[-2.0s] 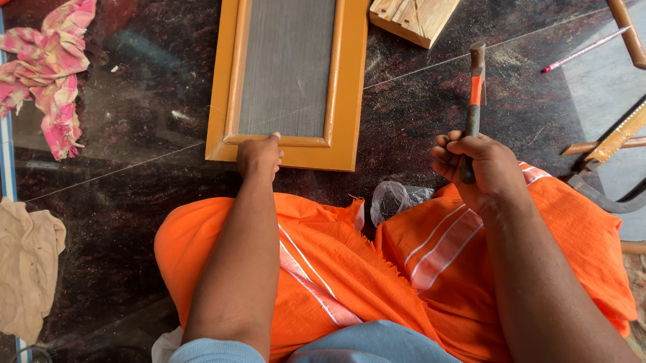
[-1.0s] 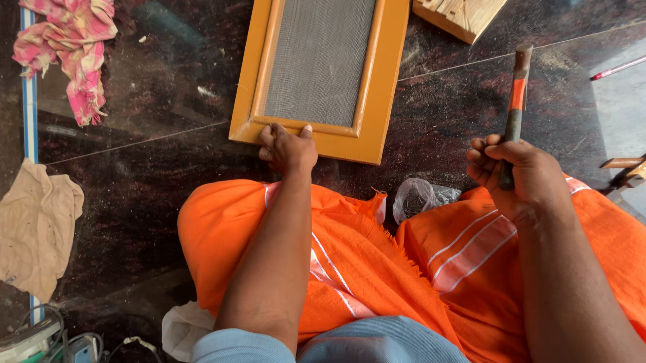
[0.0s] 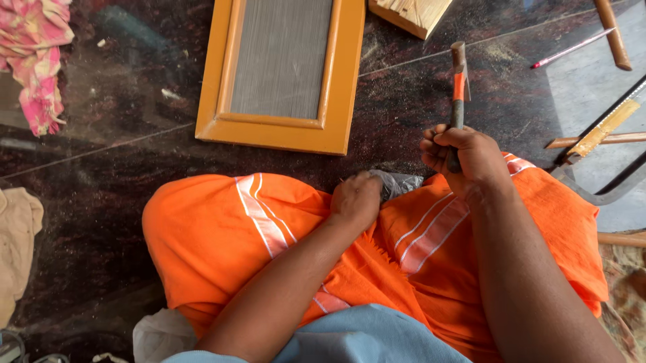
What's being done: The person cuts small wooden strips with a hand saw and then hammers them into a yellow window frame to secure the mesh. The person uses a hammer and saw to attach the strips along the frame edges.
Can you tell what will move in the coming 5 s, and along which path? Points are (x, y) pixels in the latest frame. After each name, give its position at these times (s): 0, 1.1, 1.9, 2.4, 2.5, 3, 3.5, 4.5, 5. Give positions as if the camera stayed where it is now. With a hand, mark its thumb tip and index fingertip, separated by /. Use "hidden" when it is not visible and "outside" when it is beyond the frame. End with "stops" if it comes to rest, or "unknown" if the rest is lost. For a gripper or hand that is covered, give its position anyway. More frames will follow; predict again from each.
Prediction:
claw hammer with orange and black handle: (458, 102) (448, 101) (440, 106) (435, 104) (433, 104) (396, 108) (323, 143) (338, 129) (330, 142)
left hand: (370, 188)/(373, 188) (370, 171)/(372, 165) (294, 118)/(293, 115) (297, 122)/(297, 119) (297, 122)/(297, 120) (299, 124)/(299, 121) (296, 124)/(294, 121) (289, 124)/(289, 111) (290, 122)/(292, 112)
right hand: (438, 132)/(437, 128) (432, 134)/(429, 128) (428, 143)/(425, 137) (424, 144)/(422, 137) (424, 144)/(421, 138) (386, 153)/(403, 140) (346, 174)/(326, 141) (358, 166)/(347, 128) (352, 172)/(332, 138)

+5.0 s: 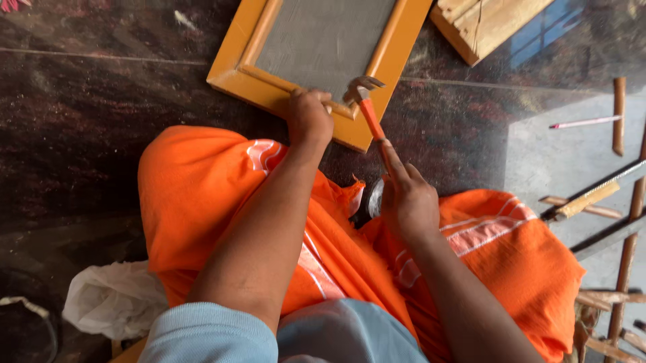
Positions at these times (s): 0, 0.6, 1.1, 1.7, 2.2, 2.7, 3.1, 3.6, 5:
claw hammer with orange and black handle: (380, 139) (401, 144) (372, 151) (412, 134) (389, 140) (379, 141) (383, 146) (380, 138) (289, 88)
left hand: (322, 103)/(326, 94) (323, 104)/(327, 96) (325, 110)/(327, 100) (348, 130)/(334, 128) (331, 114)/(323, 115) (300, 108)/(297, 102) (291, 90)/(293, 80) (215, 66)/(217, 64) (265, 69)/(263, 70)
right hand: (389, 175)/(386, 136) (398, 184)/(412, 152) (390, 192)/(383, 151) (409, 175)/(424, 137) (398, 184)/(400, 143) (387, 180)/(387, 139) (391, 185)/(386, 145) (387, 178)/(391, 140) (305, 124)/(292, 88)

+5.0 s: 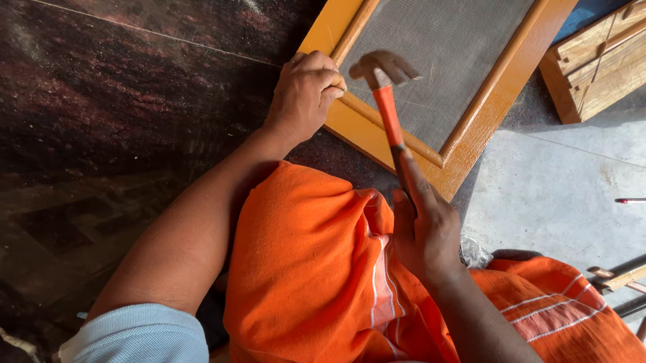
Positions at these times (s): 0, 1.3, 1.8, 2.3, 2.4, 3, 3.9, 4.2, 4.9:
claw hammer with orange and black handle: (397, 147) (405, 148) (408, 145) (418, 147) (384, 148) (397, 139) (425, 146) (421, 161) (546, 225)
left hand: (339, 90)/(337, 90) (316, 89)/(317, 82) (317, 87)/(318, 83) (320, 89)/(320, 84) (320, 88)/(321, 83) (323, 91)/(321, 89) (320, 84)/(322, 79) (319, 81)/(322, 73) (442, 156)/(430, 120)
right hand: (400, 194)/(408, 154) (408, 196)/(418, 157) (410, 192)/(420, 157) (411, 188)/(425, 155) (400, 190)/(395, 154) (400, 186)/(406, 149) (416, 191)/(429, 155) (412, 204)/(425, 166) (496, 241)/(521, 223)

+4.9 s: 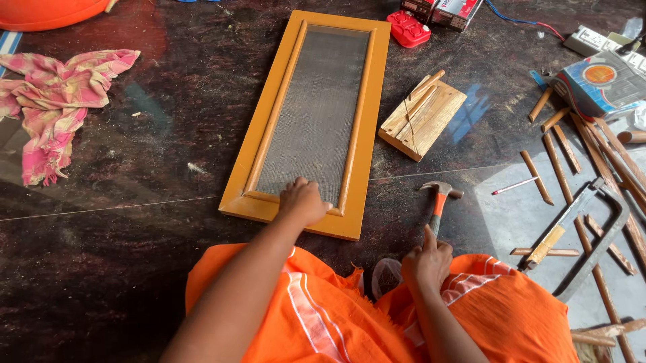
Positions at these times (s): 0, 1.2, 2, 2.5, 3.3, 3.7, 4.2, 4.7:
yellow wooden window frame with mesh: (313, 116) (313, 116) (289, 113) (232, 135) (232, 140) (222, 160) (219, 172) (230, 202)
claw hammer with orange and black handle: (435, 219) (422, 230) stops
gray hacksaw with yellow blade: (577, 240) (577, 240) (577, 240) (577, 240) (577, 240) (577, 240) (577, 240) (562, 245)
left hand: (329, 206)/(314, 187) (268, 175)/(228, 169) (322, 194)/(318, 165) (227, 208)/(219, 196) (304, 156)/(297, 127) (292, 188)/(290, 161) (285, 208)/(283, 192) (299, 232)/(296, 222)
right hand: (417, 249)/(428, 226) (346, 258)/(358, 238) (334, 260)/(327, 248) (333, 258)/(331, 252) (332, 255)/(331, 249) (367, 240)/(365, 228) (543, 262)/(550, 264) (551, 296)/(554, 301)

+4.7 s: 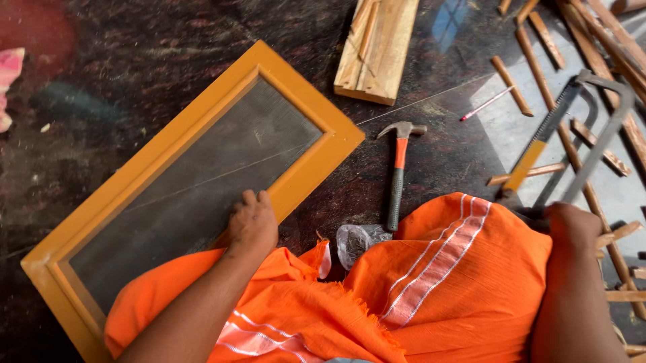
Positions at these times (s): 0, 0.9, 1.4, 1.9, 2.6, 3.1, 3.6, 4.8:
yellow wooden window frame with mesh: (192, 197) (175, 221) (179, 220) (179, 221) (188, 203) (183, 206) (181, 209) (187, 207)
gray hacksaw with yellow blade: (565, 146) (328, 160) (331, 158) (334, 156) (335, 141) (334, 149) (329, 140) (453, 120)
left hand: (266, 212)/(261, 202) (293, 208)/(282, 187) (292, 212)/(280, 191) (289, 211)/(282, 190) (328, 135)/(328, 136) (325, 134)/(324, 135) (322, 133)/(323, 135) (325, 139)/(327, 140)
right hand: (556, 205)/(561, 209) (356, 204)/(345, 214) (353, 209)/(343, 219) (354, 207)/(345, 216) (358, 198)/(346, 206) (352, 200)/(342, 209) (348, 196)/(338, 205) (482, 170)/(460, 176)

